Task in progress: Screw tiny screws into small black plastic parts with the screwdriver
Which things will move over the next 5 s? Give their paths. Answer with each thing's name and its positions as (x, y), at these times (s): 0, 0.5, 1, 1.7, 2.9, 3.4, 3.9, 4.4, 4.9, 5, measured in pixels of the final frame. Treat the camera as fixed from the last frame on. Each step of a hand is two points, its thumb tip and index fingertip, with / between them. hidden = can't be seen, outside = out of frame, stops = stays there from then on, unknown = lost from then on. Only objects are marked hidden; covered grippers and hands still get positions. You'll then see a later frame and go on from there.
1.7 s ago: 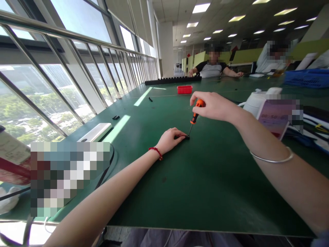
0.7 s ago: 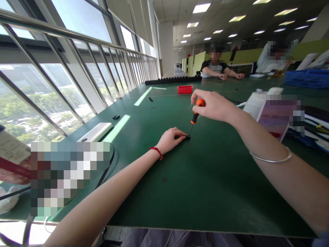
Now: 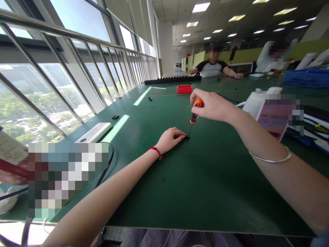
orange and black screwdriver: (194, 116) (197, 117) (194, 116) (194, 117) (196, 116) (197, 116) (197, 116) (195, 117) (198, 118) (194, 128)
right hand: (192, 110)/(192, 108) (189, 107)/(195, 113) (190, 109)/(191, 107) (190, 112)/(190, 108) (193, 110)/(193, 111) (192, 109)/(193, 109) (193, 109)/(194, 107) (186, 107)/(193, 112) (194, 123)/(193, 124) (193, 132)/(190, 131)

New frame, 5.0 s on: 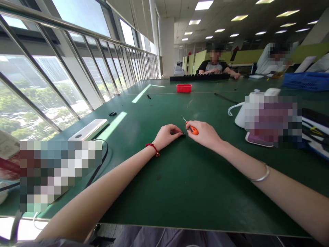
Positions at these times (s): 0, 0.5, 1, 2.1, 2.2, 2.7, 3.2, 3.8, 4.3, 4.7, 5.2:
small black plastic part: (182, 134) (183, 134) (183, 135) (117, 126) (118, 127) (116, 127) (115, 127) (116, 126) (117, 127) (119, 126) (151, 125)
left hand: (182, 134)/(182, 135) (183, 134)/(181, 135) (182, 136)/(182, 135) (118, 127)/(116, 127) (118, 127)/(116, 128) (115, 126)/(113, 126) (116, 127)/(114, 127) (117, 126)/(114, 127) (117, 126)/(115, 127) (119, 127)/(117, 127) (150, 127)/(151, 126)
right hand: (190, 131)/(187, 130) (186, 136)/(184, 134) (186, 137)/(185, 135) (188, 138)/(186, 135) (188, 138)/(186, 135) (188, 138)/(186, 135) (188, 138)/(186, 135) (188, 138)/(186, 135) (188, 138)/(186, 136) (188, 138)/(186, 136) (187, 135)/(187, 135)

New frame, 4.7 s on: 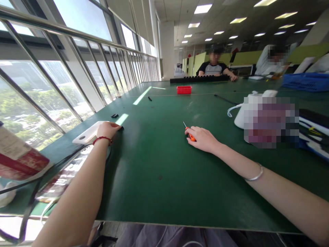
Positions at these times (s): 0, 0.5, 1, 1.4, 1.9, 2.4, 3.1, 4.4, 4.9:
orange and black screwdriver: (189, 132) (192, 133) (202, 141) (200, 141) (200, 140) (199, 138) (190, 114) stops
small black plastic part: (121, 128) (152, 126) (181, 137) (180, 137) (180, 137) (180, 137) (182, 135) stops
left hand: (121, 128)/(119, 128) (151, 128)/(152, 127) (180, 139)/(182, 139) (180, 139)/(181, 139) (180, 138)/(182, 139) (178, 138)/(182, 138) (183, 136)/(183, 135) (183, 135)/(184, 135) (183, 133)/(183, 135)
right hand: (188, 139)/(187, 137) (187, 136)/(187, 136) (199, 141)/(201, 144) (198, 140)/(200, 144) (196, 139)/(199, 142) (195, 137)/(199, 135) (186, 107)/(186, 102) (185, 104)/(188, 109) (184, 103)/(189, 111)

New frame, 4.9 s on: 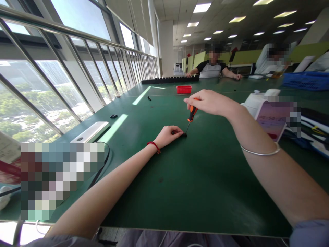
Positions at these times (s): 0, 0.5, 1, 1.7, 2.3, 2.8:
right hand: (185, 102)/(190, 111) (189, 108)/(187, 107) (186, 107)/(191, 109) (185, 106)/(189, 108) (190, 104)/(192, 107) (187, 105)/(190, 106)

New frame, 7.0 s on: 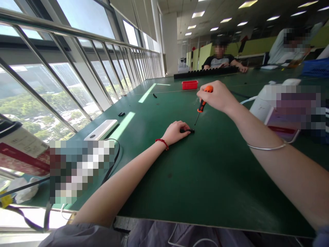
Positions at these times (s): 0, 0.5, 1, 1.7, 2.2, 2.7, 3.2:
right hand: (199, 96)/(203, 101) (198, 100)/(200, 106) (199, 99)/(201, 105) (193, 94)/(200, 104) (195, 98)/(199, 104) (196, 101)/(198, 100) (195, 101)/(196, 100)

